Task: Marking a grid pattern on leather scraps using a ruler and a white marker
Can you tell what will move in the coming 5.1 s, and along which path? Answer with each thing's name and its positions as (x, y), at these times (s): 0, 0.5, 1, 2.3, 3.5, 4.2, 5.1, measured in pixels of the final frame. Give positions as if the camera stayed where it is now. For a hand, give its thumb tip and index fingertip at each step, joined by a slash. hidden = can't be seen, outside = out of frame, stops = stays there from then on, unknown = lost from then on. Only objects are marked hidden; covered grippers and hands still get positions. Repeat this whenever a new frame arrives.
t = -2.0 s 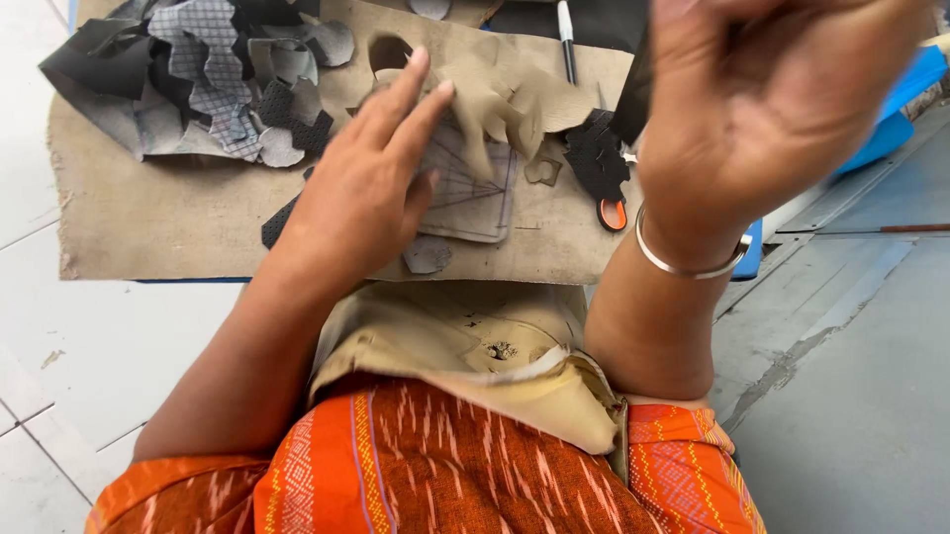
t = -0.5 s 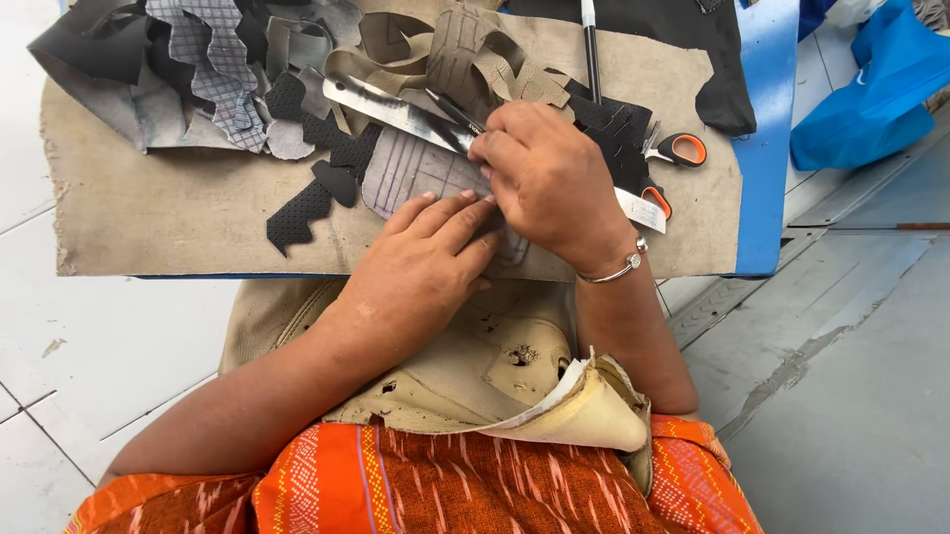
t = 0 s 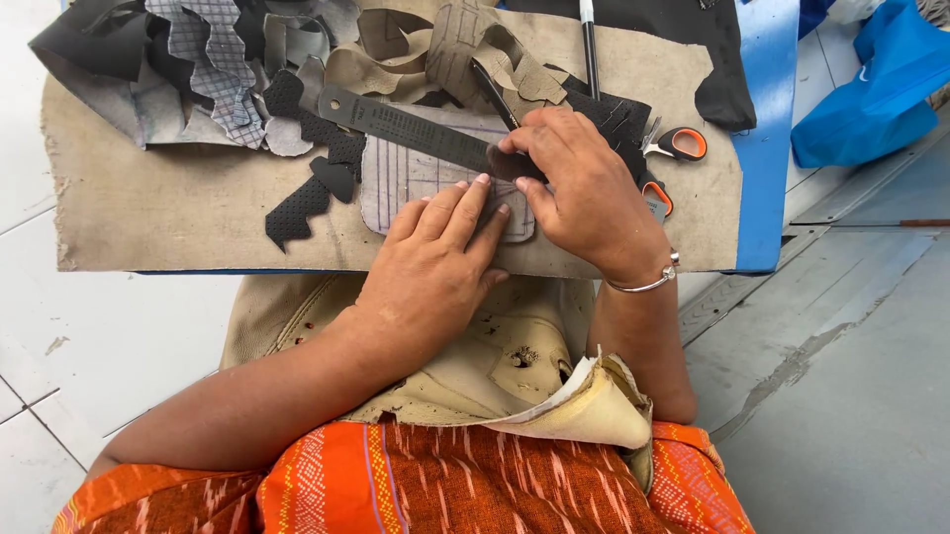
black pen with white cap: (505, 113) (498, 134) (498, 118) (582, 119) (485, 95) (511, 109) (454, 112)
left hand: (503, 274)/(503, 209) (495, 251)/(488, 177) (500, 246)/(476, 159) (505, 255)/(480, 159) (509, 252)/(477, 157) (481, 227)/(479, 158) (480, 227)/(476, 155)
right hand: (528, 178)/(508, 148) (532, 164)/(503, 158) (542, 159)/(508, 149) (574, 139)/(555, 93) (467, 96)/(452, 82) (516, 87)/(486, 88) (439, 111)/(424, 101)

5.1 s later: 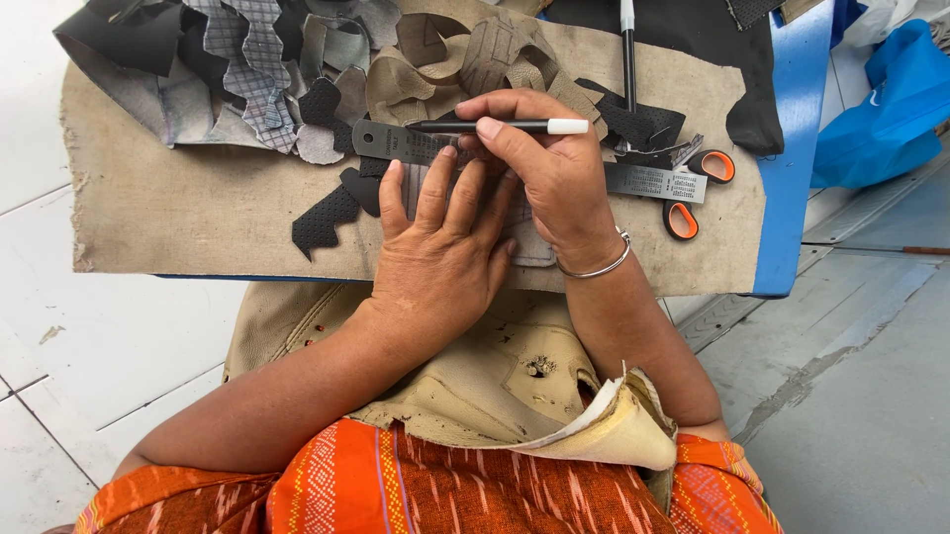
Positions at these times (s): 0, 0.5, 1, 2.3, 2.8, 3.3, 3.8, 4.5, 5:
black pen with white cap: (497, 126) (506, 134) (572, 146) (572, 139) (501, 134) (493, 132) (504, 141) (609, 158) (643, 167)
left hand: (509, 241)/(513, 169) (510, 241)/(509, 170) (507, 243)/(512, 174) (510, 241)/(514, 180) (506, 240)/(509, 180) (505, 243)/(511, 181) (505, 242)/(508, 180) (527, 260)/(510, 182) (527, 257)/(510, 181)
right hand: (482, 124)/(467, 113) (489, 130)/(471, 123) (553, 140)/(536, 136) (552, 135)/(542, 118) (488, 139)/(474, 123) (481, 137)/(467, 122) (488, 142)/(480, 131) (589, 155)/(581, 154) (624, 162)/(614, 163)

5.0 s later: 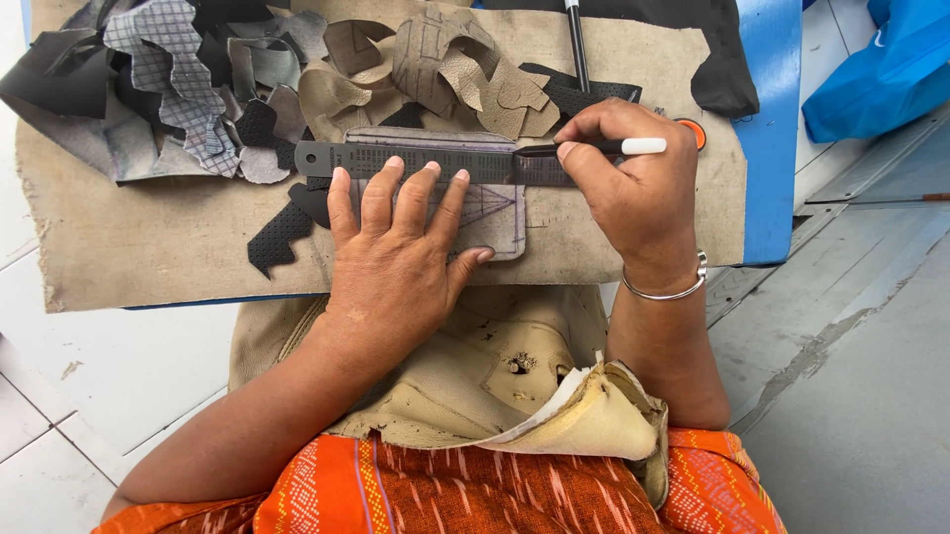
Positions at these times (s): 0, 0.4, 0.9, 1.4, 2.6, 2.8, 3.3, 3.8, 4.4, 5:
steel ruler: (481, 166) (480, 173) (480, 176) (479, 178) (480, 177) (481, 177) (450, 181) (469, 175) (424, 210) (433, 197)
black pen with white cap: (589, 148) (586, 146) (474, 150) (428, 149) (579, 150) (461, 145) (518, 188) (582, 195) (518, 236) (511, 186)
left hand: (489, 252)/(461, 178) (489, 263)/(457, 186) (487, 266)/(459, 188) (484, 264)/(458, 185) (487, 266)/(461, 190) (485, 266)/(457, 189) (456, 247)/(431, 189) (449, 262)/(429, 186) (407, 207)/(372, 154) (427, 202)/(385, 151)
right hand: (569, 145)/(560, 148) (567, 145)/(557, 146) (455, 152)/(446, 145) (414, 152)/(403, 143) (549, 147)/(540, 145) (445, 146)/(436, 141) (511, 202)/(491, 171) (564, 197)/(550, 188) (490, 253)/(476, 208) (498, 218)/(482, 167)

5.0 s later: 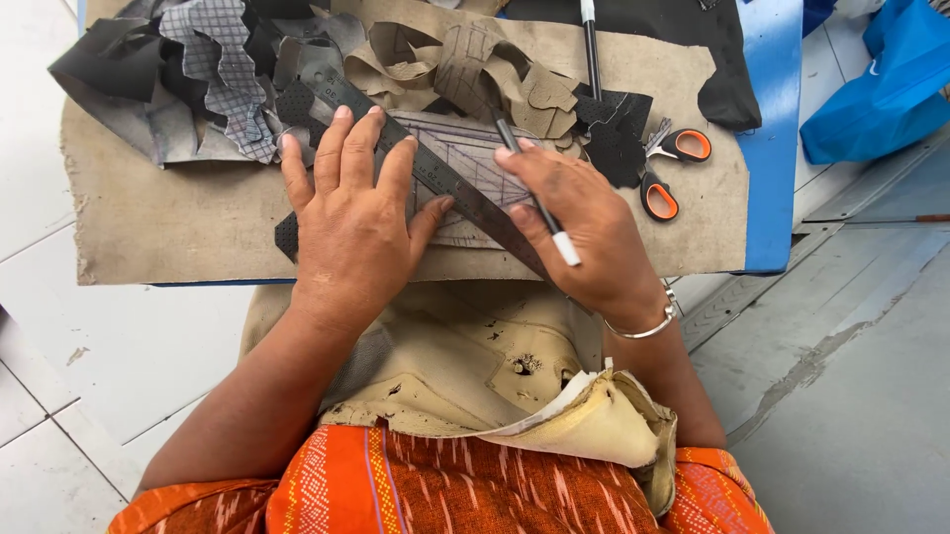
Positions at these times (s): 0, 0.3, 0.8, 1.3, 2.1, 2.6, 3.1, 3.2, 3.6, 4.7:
steel ruler: (453, 188) (460, 195) (461, 199) (484, 203) (430, 127) (389, 128) (421, 169) (414, 162) (370, 195) (338, 235)
black pen with white cap: (530, 178) (521, 208) (525, 212) (540, 205) (616, 167) (552, 223) (573, 174) (568, 154) (596, 173) (542, 171)
gray rectangular leather piece with drawn lines: (453, 181) (460, 181) (455, 179) (499, 179) (514, 172) (510, 175) stops
left hand: (445, 195)/(408, 144) (443, 206)/(420, 155) (397, 239)/(373, 185) (445, 245)/(425, 207) (421, 174)/(387, 88) (385, 146)/(346, 21) (414, 185)/(425, 99) (407, 183)/(423, 97) (332, 220)/(408, 154) (411, 175)/(424, 136)
right hand: (516, 209)/(503, 160) (493, 239)/(494, 195) (497, 249)/(497, 201) (533, 249)/(514, 197) (641, 205)/(624, 122) (549, 240)/(533, 187) (581, 165)/(543, 129) (573, 153)/(556, 107) (581, 162)/(565, 126) (516, 158)/(507, 139)

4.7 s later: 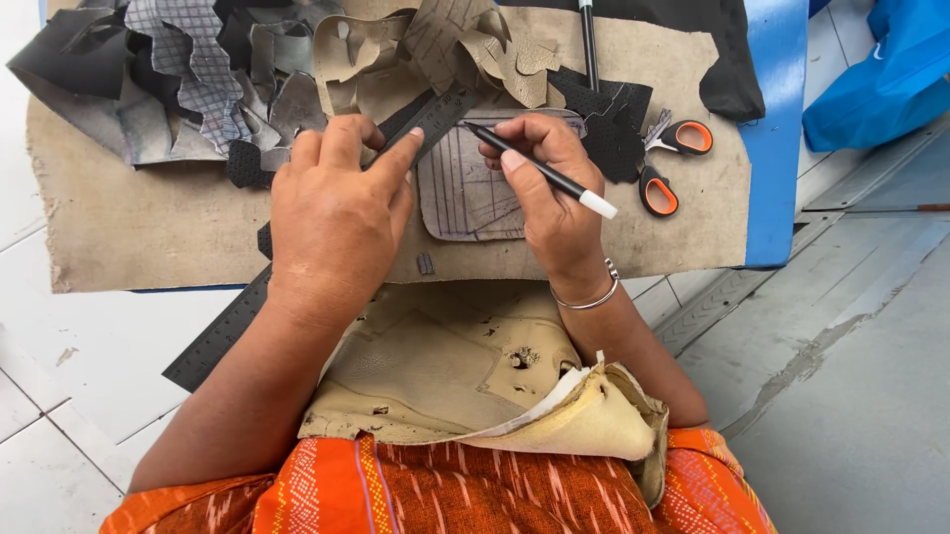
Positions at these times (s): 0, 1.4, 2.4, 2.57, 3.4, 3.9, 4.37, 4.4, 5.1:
steel ruler: (327, 234) (318, 234) (319, 236) (316, 237) (280, 198) (277, 196) (281, 193) (280, 191) (276, 181)
black pen with white cap: (539, 168) (513, 171) (479, 209) (517, 193) (570, 168) (552, 167) (558, 143) (557, 142) (543, 152)
left hand: (401, 171)/(415, 129) (408, 180)/(428, 129) (410, 176)/(430, 132) (403, 179)/(428, 139) (438, 218)/(447, 190) (475, 258)/(452, 203) (479, 256)/(456, 191) stops
right hand: (511, 154)/(501, 133) (482, 156)/(480, 137) (450, 192)/(446, 169) (482, 176)/(481, 150) (536, 154)/(533, 118) (495, 161)/(491, 148) (510, 149)/(499, 130) (508, 148)/(497, 131) (493, 161)/(483, 147)

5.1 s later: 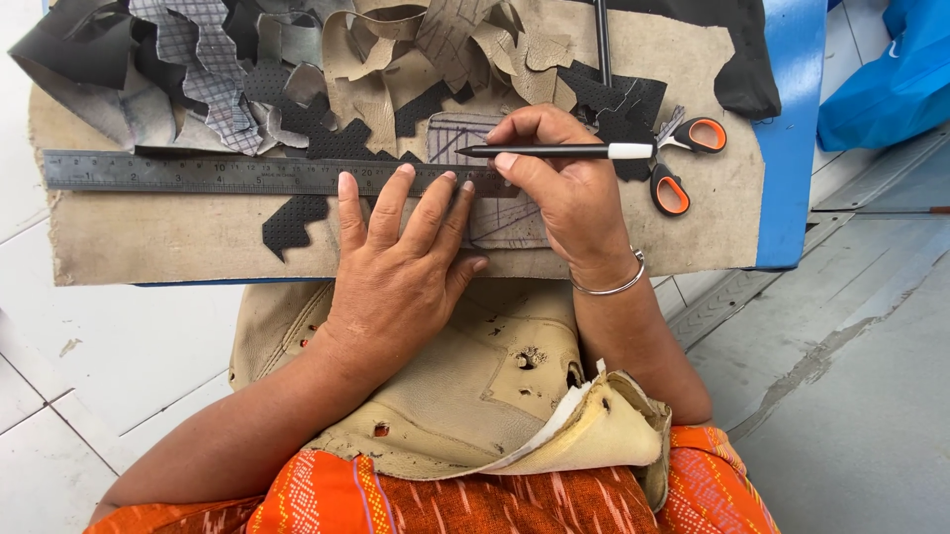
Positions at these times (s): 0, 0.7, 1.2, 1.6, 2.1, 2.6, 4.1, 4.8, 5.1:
black pen with white cap: (554, 150) (518, 158) (535, 168) (549, 168) (559, 158) (527, 176) (539, 176) (557, 167) (552, 170)
left hand: (483, 258)/(469, 191) (484, 260)/(466, 189) (485, 258)/(465, 191) (485, 259)/(467, 190) (489, 273)/(462, 200) (488, 271)/(462, 195) (490, 269)/(464, 192) (489, 276)/(464, 197) (487, 282)/(462, 203)
right hand: (502, 158)/(492, 144) (475, 167)/(465, 150) (490, 168)/(485, 159) (505, 170)/(497, 159) (513, 165)/(503, 150) (484, 178)/(477, 162) (496, 177)/(490, 165) (512, 174)/(503, 161) (507, 179)/(497, 167)

